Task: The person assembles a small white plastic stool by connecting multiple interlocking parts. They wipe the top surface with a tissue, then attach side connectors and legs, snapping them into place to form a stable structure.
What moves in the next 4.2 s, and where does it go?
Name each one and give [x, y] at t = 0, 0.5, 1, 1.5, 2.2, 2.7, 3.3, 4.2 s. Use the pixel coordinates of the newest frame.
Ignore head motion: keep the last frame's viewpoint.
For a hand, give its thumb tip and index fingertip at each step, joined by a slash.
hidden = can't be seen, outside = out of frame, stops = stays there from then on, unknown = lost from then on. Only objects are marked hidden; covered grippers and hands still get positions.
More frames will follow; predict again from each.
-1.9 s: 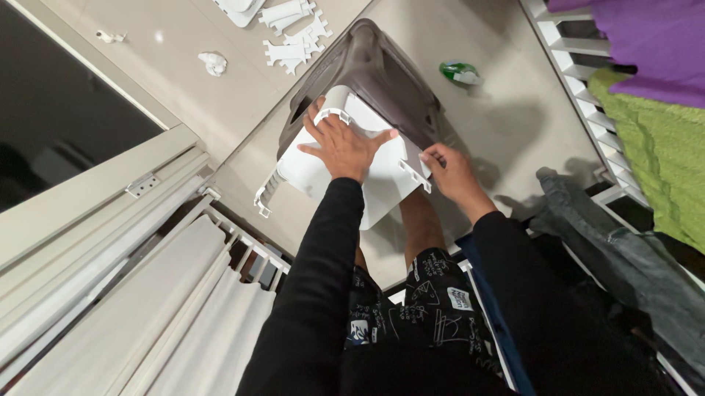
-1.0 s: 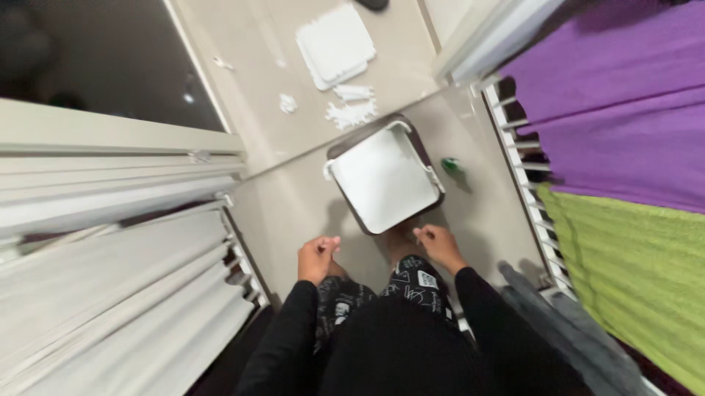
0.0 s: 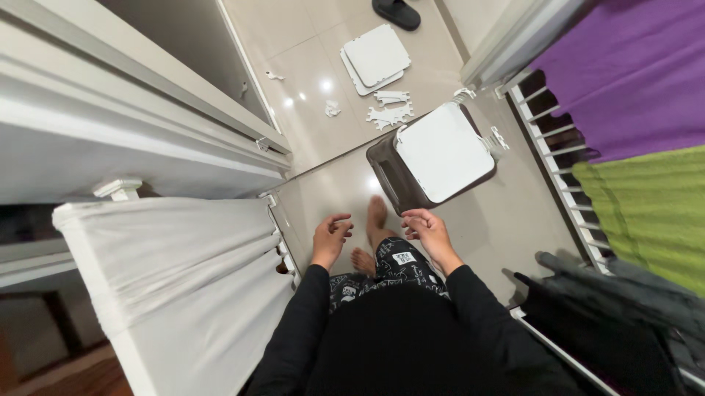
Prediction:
white notched plastic leg: [382, 116] [382, 116] [382, 116] [376, 145] [335, 102] [359, 96] [436, 125] [412, 138]
left hand: [348, 223]/[348, 218] [309, 149]/[310, 151] [313, 135]/[311, 139] [315, 157]/[314, 159] [308, 116]/[309, 120] [322, 75]/[329, 83] [442, 117]/[442, 100] [407, 146]/[414, 135]
right hand: [409, 219]/[403, 216] [336, 132]/[336, 133] [352, 127]/[355, 126] [370, 139]/[371, 128] [330, 84]/[333, 85] [367, 73]/[365, 87] [461, 164]/[459, 151] [430, 175]/[426, 170]

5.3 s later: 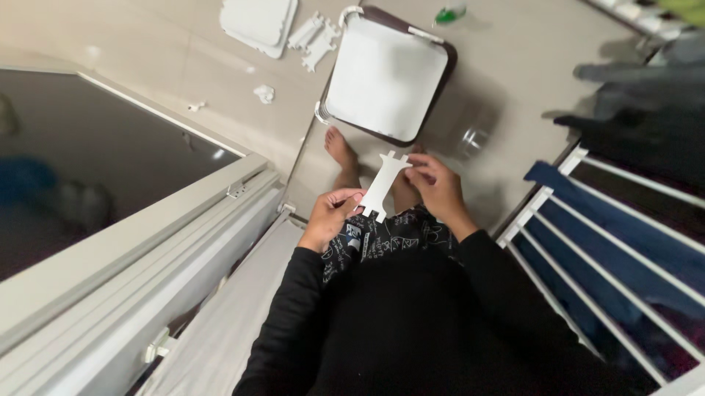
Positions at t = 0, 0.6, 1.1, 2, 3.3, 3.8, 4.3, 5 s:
white plastic stool panel with attached legs: [384, 77] [384, 77] [384, 77] [384, 77] [384, 77] [397, 109] stops
white notched plastic leg: [383, 185] [397, 172] [393, 197] [395, 184] [397, 174] [398, 175] [398, 178] [395, 180]
left hand: [359, 195]/[367, 193] [380, 186]/[377, 174] [382, 195]/[393, 181] [380, 164]/[380, 160] [384, 162]/[383, 164] stops
right hand: [407, 173]/[410, 159] [422, 184]/[417, 175] [418, 183]/[408, 175] [412, 172]/[410, 171] [414, 168]/[412, 167] [413, 166]/[420, 164] [410, 167]/[417, 163] [408, 171]/[413, 168]

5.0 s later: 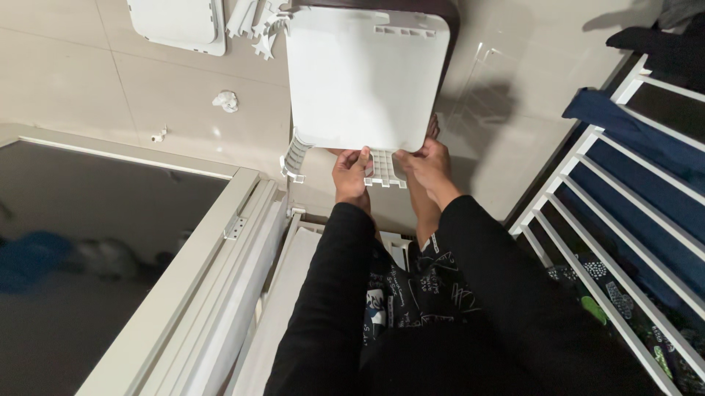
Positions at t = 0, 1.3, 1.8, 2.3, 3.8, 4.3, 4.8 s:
white plastic stool panel with attached legs: [367, 80] [408, 61] [393, 74] [390, 76] [342, 57] stops
white notched plastic leg: [383, 167] [336, 146] stops
left hand: [366, 151]/[362, 151] outside/[415, 31] [421, 16]/[416, 40] [419, 19]/[413, 41] [251, 375]/[266, 319] [263, 338]/[261, 301] [176, 296]/[197, 263]
right hand: [397, 153]/[402, 147] [467, 13]/[476, 13] [458, 26]/[464, 30] [459, 27]/[467, 33] [305, 362]/[256, 350] [235, 395]/[231, 355] [195, 234]/[203, 231]

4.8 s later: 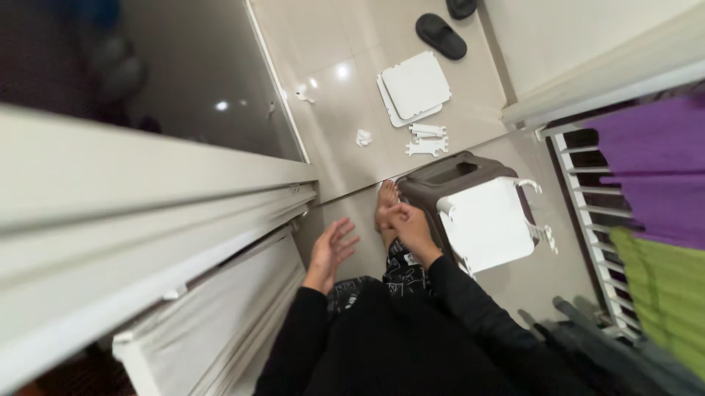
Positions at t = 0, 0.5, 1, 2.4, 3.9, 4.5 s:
white square panel with slots: [408, 97] [408, 97] [408, 97] [350, 158] [401, 250] [504, 290]
left hand: [334, 225]/[348, 221] [336, 181]/[339, 185] [346, 181]/[347, 181] [312, 197]/[320, 190] [341, 327]/[354, 325] [474, 367]/[456, 347]
right hand: [385, 212]/[382, 214] [388, 166]/[384, 169] [390, 167]/[390, 171] [413, 161]/[409, 160] [457, 327]/[480, 304] [602, 384]/[602, 379]

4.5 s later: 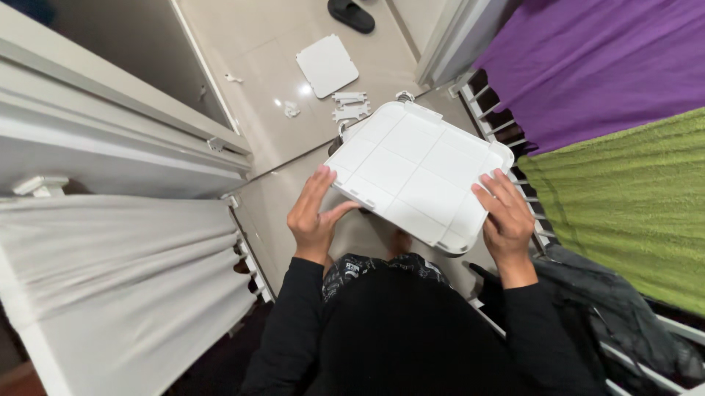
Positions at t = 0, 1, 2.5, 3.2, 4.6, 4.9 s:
white plastic stool panel with attached legs: [363, 128] [363, 128] [363, 128] [363, 128] [344, 109] [343, 90]
white square panel with slots: [419, 176] [441, 190] [432, 206] [422, 166] [410, 142] [412, 118]
left hand: [359, 199]/[333, 171] [372, 227]/[380, 228] [376, 222]/[376, 214] [388, 178]/[385, 174] [367, 91]/[361, 118] [374, 77]/[361, 107]
right hand: [479, 199]/[474, 187] [502, 167]/[524, 145] [484, 191]/[475, 191] [392, 126]/[395, 115] [388, 99]/[405, 108] [381, 76]/[398, 88]

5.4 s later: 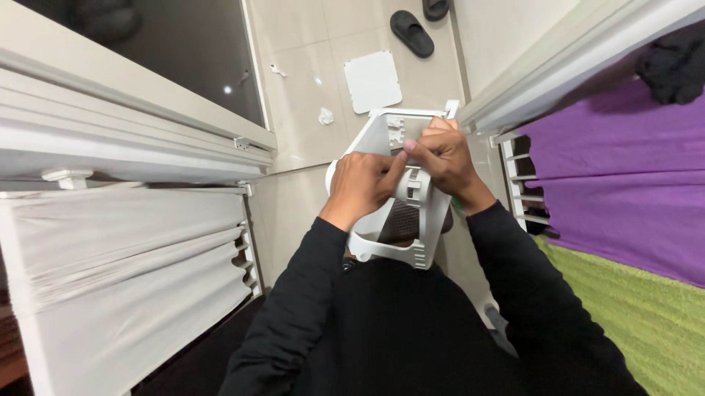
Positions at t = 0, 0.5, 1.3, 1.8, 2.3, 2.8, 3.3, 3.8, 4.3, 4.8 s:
white plastic stool panel with attached legs: [363, 187] [364, 184] [370, 196] [370, 198] [378, 214] [372, 227] [365, 236] [386, 241] [398, 253] [400, 256]
white notched plastic leg: [390, 251] [389, 247] [394, 253] [401, 255] [414, 235] [416, 237] [406, 231] [425, 224] [426, 231] [421, 233]
white square panel with slots: [437, 192] [449, 186] [446, 190] [442, 188] [400, 144] [382, 156] [348, 162] [392, 176] [395, 196] [399, 197]
left hand: [406, 156]/[396, 176] [413, 144]/[399, 167] [419, 149]/[401, 176] [407, 152]/[397, 176] [349, 149]/[364, 167] [333, 173]/[346, 175] [330, 175]/[331, 174] [335, 197]/[347, 204] [351, 218]/[341, 217] [396, 204]/[399, 192]
right hand: [405, 147]/[425, 163] [435, 132]/[461, 150] [426, 134]/[446, 154] [417, 126]/[422, 146] [373, 183]/[380, 146] [362, 181]/[355, 156] [370, 190]/[372, 157] [424, 204]/[416, 206] [420, 211]/[417, 216] [415, 213]/[409, 215]

